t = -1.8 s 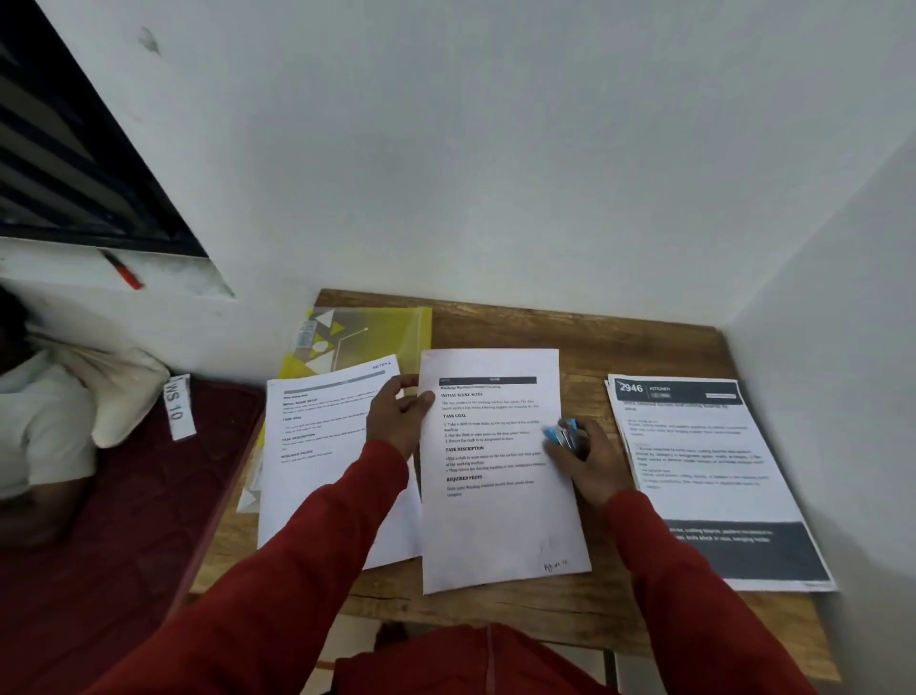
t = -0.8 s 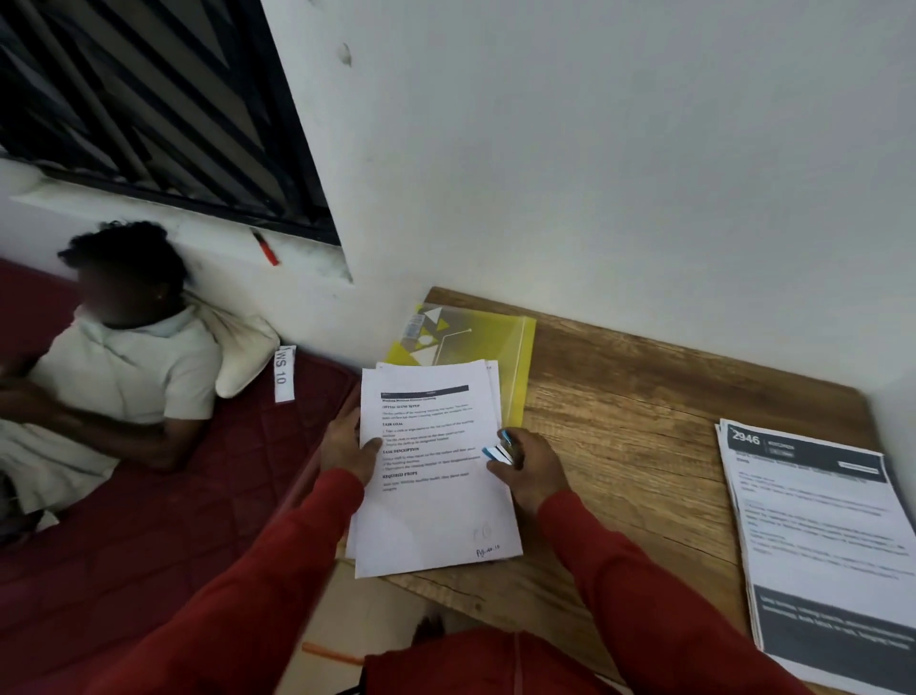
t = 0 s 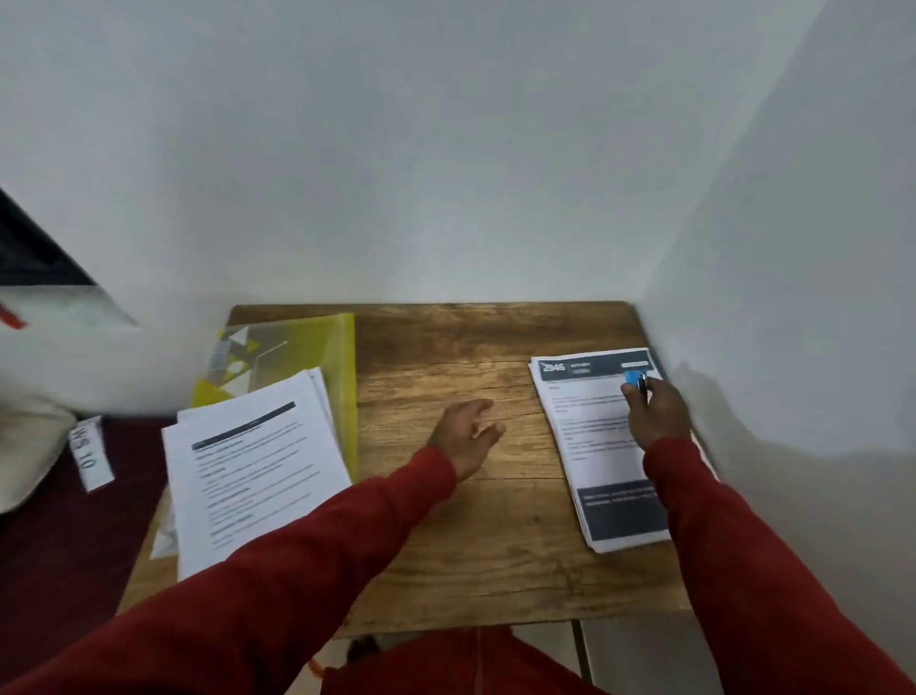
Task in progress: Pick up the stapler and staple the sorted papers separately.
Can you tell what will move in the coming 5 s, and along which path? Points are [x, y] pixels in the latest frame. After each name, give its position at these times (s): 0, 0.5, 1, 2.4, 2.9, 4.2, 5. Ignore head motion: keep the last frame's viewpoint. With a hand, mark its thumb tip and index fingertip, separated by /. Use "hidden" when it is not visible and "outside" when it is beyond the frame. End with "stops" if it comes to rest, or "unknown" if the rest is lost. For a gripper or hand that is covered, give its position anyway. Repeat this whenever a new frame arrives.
blue and silver stapler: [638, 383] [647, 412] [577, 427] [610, 435] stops
paper packet with dark 2946 header: [608, 444] [616, 441] [532, 458] [462, 376] [452, 404] [453, 468] [460, 473]
left hand: [501, 429]/[490, 407] [576, 416]/[564, 420] [490, 423]/[484, 412] [409, 394]/[409, 383] [407, 393]/[406, 375] [371, 358]/[374, 346] [389, 370]/[392, 368]
right hand: [626, 389]/[632, 398] [632, 422]/[644, 432] [565, 430]/[572, 428] [506, 405]/[509, 388] [503, 426]/[501, 405] [505, 483]/[501, 455] [509, 447]/[504, 434]

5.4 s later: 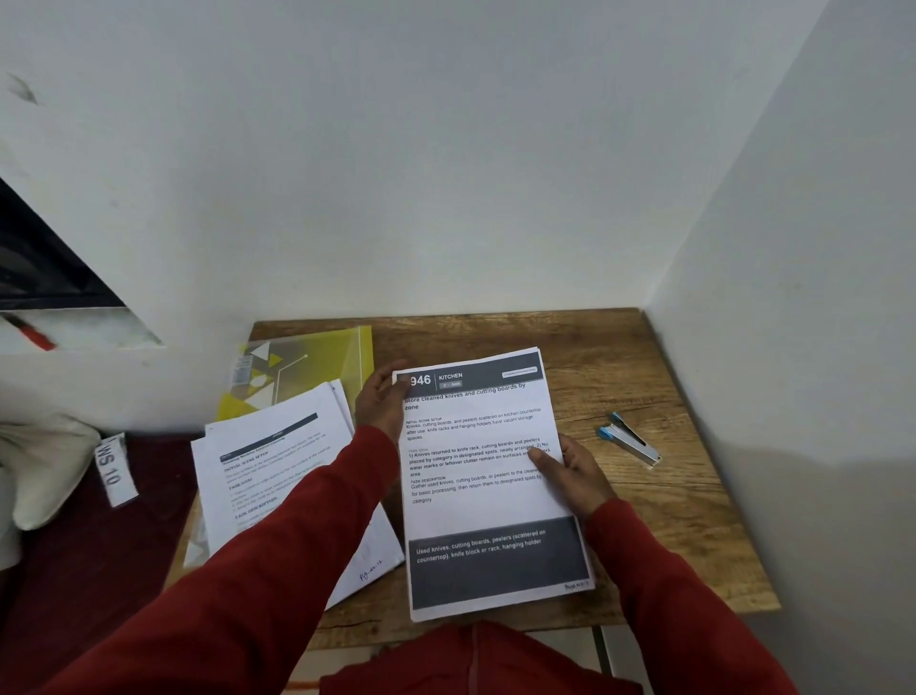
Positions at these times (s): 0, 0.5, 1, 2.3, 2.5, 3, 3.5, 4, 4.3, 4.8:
left hand: [410, 382]/[405, 365] [416, 385]/[416, 372] [412, 387]/[415, 374] [408, 425]/[407, 414] [403, 428]/[403, 415] [404, 430]/[403, 414] [410, 423]/[406, 416] [408, 414]/[406, 408] [407, 415]/[404, 408] [413, 410]/[407, 407]
right hand: [532, 454]/[524, 441] [534, 447]/[528, 441] [532, 445]/[528, 439] [537, 427]/[538, 423] [536, 429]/[536, 423] [541, 438]/[535, 426] [540, 439]/[536, 423] [539, 440]/[537, 421] [541, 439]/[539, 421] [551, 433]/[551, 410]

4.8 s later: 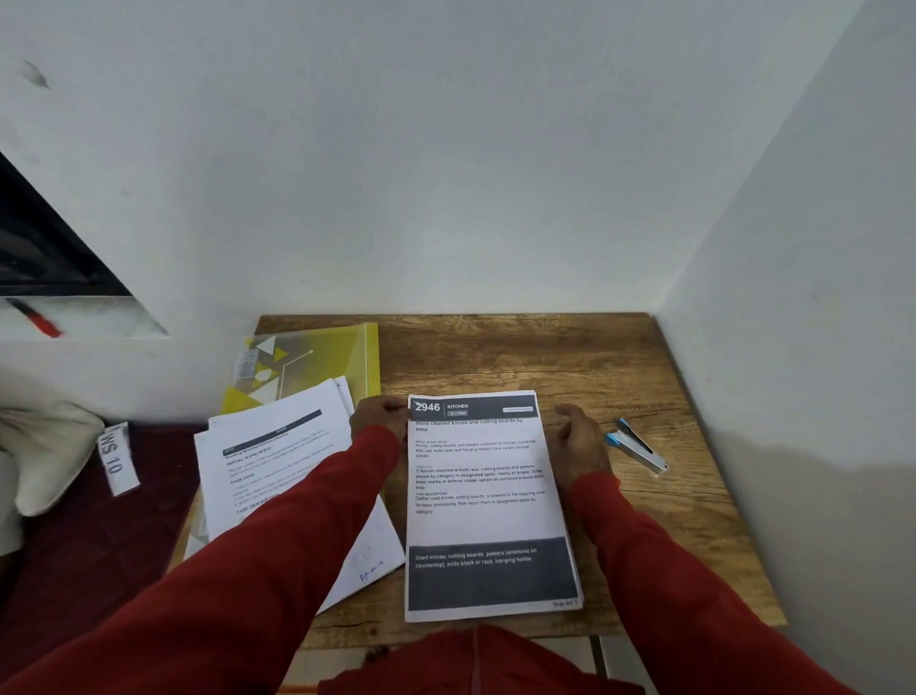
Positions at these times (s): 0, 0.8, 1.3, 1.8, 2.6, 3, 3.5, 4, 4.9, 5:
blue and silver stapler: [637, 447] [511, 385] [432, 393] [433, 396] [444, 382] [580, 395] [599, 419] stops
white paper packet with handwritten note: [286, 479] [286, 479] [286, 479] [286, 479] [286, 479] [286, 479] [286, 479] [286, 479] [286, 479] [251, 416]
paper packet with dark 2946 header: [484, 499] [486, 497] [483, 502] [480, 502] [483, 501] [487, 498] [478, 485] [485, 429] [302, 518] [308, 516]
left hand: [419, 410]/[413, 407] [417, 408]/[415, 407] [414, 409]/[414, 407] [414, 408]/[414, 407] [413, 411]/[414, 408] [416, 410]/[415, 405] [414, 400]/[410, 400] [430, 419]/[427, 402] [240, 543]/[209, 529] [251, 535]/[222, 523]
right hand: [558, 438]/[558, 414] [513, 395]/[510, 371] [438, 396]/[429, 381] [445, 395]/[431, 390] [451, 387]/[441, 375] [572, 406]/[583, 383] [534, 433]/[566, 404] [529, 409]/[532, 404] [349, 480]/[363, 457] [347, 481]/[363, 454]

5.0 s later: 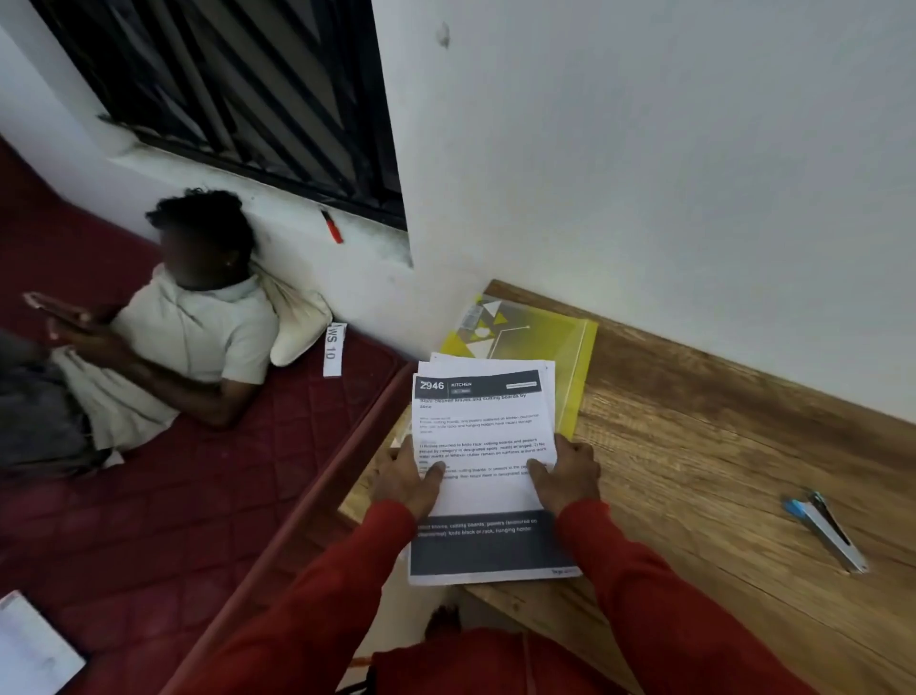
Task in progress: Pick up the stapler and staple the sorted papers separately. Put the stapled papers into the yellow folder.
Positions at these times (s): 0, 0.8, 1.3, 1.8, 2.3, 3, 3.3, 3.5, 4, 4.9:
white paper packet with handwritten note: [484, 367] [740, 309] hidden hidden hidden hidden hidden hidden hidden hidden
paper packet with dark 2946 header: [487, 473] [691, 419] [799, 462] [775, 472] [728, 474] [725, 482] [709, 487] [714, 495] [698, 518] [698, 518]
yellow plastic folder: [518, 348] [518, 348] [518, 348] [518, 348] [518, 348] [518, 348] [518, 348] [494, 398] [499, 406] [497, 409]
left hand: [442, 465]/[421, 442] [612, 418]/[608, 398] [701, 434]/[684, 409] [693, 422]/[690, 403] [655, 415]/[649, 399] [649, 422]/[651, 408] [597, 415]/[591, 420] [576, 456]/[530, 407] [549, 473]/[526, 423] [514, 430]/[522, 398]
right hand: [531, 460]/[549, 443] [744, 451]/[769, 430] [852, 496]/[892, 470] [839, 505]/[860, 475] [795, 494]/[814, 463] [779, 506]/[797, 476] [761, 511]/[781, 480] [765, 523]/[782, 495] [749, 514]/[793, 495] [551, 423]/[544, 418]

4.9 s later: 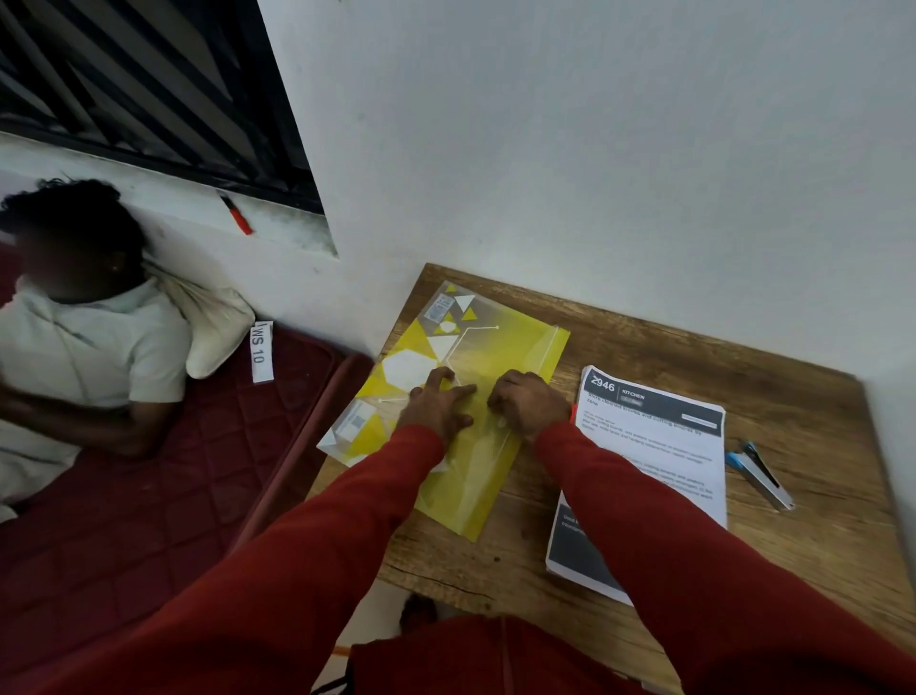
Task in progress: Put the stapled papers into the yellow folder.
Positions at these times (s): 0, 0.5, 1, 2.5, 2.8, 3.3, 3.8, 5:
white paper packet with handwritten note: hidden hidden hidden hidden hidden [619, 490] hidden [745, 526]
paper packet with dark 2946 header: [647, 470] [647, 470] [647, 470] [635, 489] [639, 489] [721, 517] [721, 521] [627, 478]
yellow plastic folder: [447, 401] [455, 405] [460, 405] [473, 414] stops
left hand: [466, 422]/[470, 388] [500, 430]/[474, 388] [504, 447]/[480, 410] [564, 488]/[565, 450] [561, 487]/[563, 448] [559, 478]/[548, 444] [668, 482]/[649, 438] [565, 425]/[575, 415]
right hand: [503, 410]/[495, 406] [574, 433]/[562, 430] [560, 458]/[560, 458] [673, 499]/[715, 499] [682, 503]/[713, 489] [788, 534]/[802, 522] [783, 530]/[803, 504] [680, 485]/[686, 452]

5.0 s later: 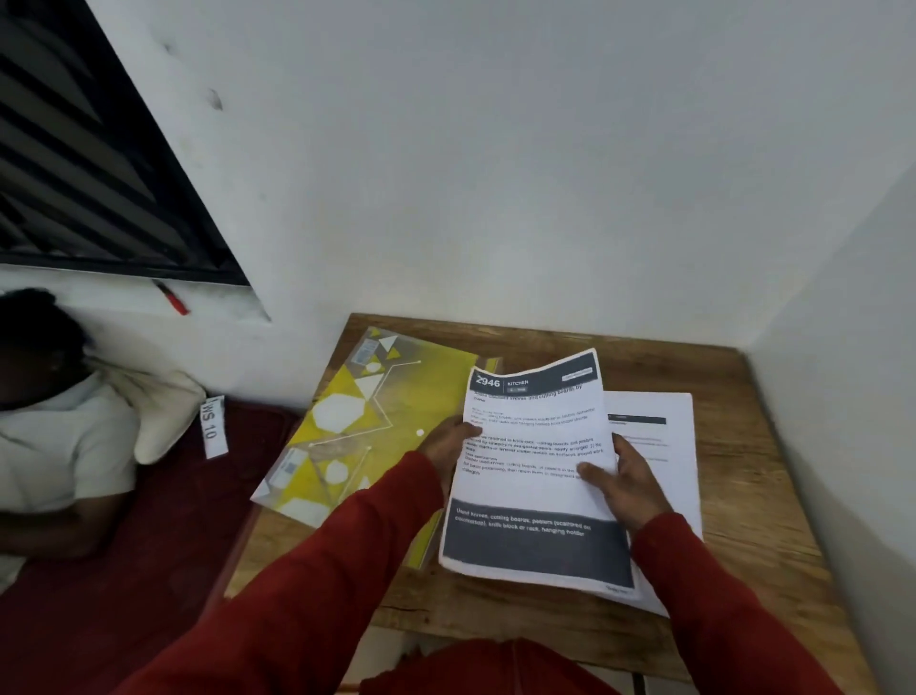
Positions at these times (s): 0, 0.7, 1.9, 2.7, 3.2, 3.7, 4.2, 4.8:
paper packet with dark 2946 header: [535, 469] [517, 472] [512, 453] [500, 466] [455, 461] [423, 450] [397, 457] [426, 474]
yellow plastic folder: [384, 430] [382, 433] [390, 442] [394, 427] [383, 443] [393, 455] [391, 459] [425, 476]
left hand: [474, 431]/[484, 421] [435, 494]/[417, 468] [420, 508]/[426, 489] [390, 513]/[387, 512] [403, 488]/[396, 478] [345, 454]/[323, 431] [348, 456]/[330, 426] [388, 459]/[362, 425]
right hand: [579, 465]/[581, 435] [556, 464]/[554, 435] [556, 444]/[552, 425] [539, 467]/[545, 449] [485, 465]/[493, 441] [488, 453]/[483, 430] [461, 455]/[447, 443] [504, 483]/[497, 476]

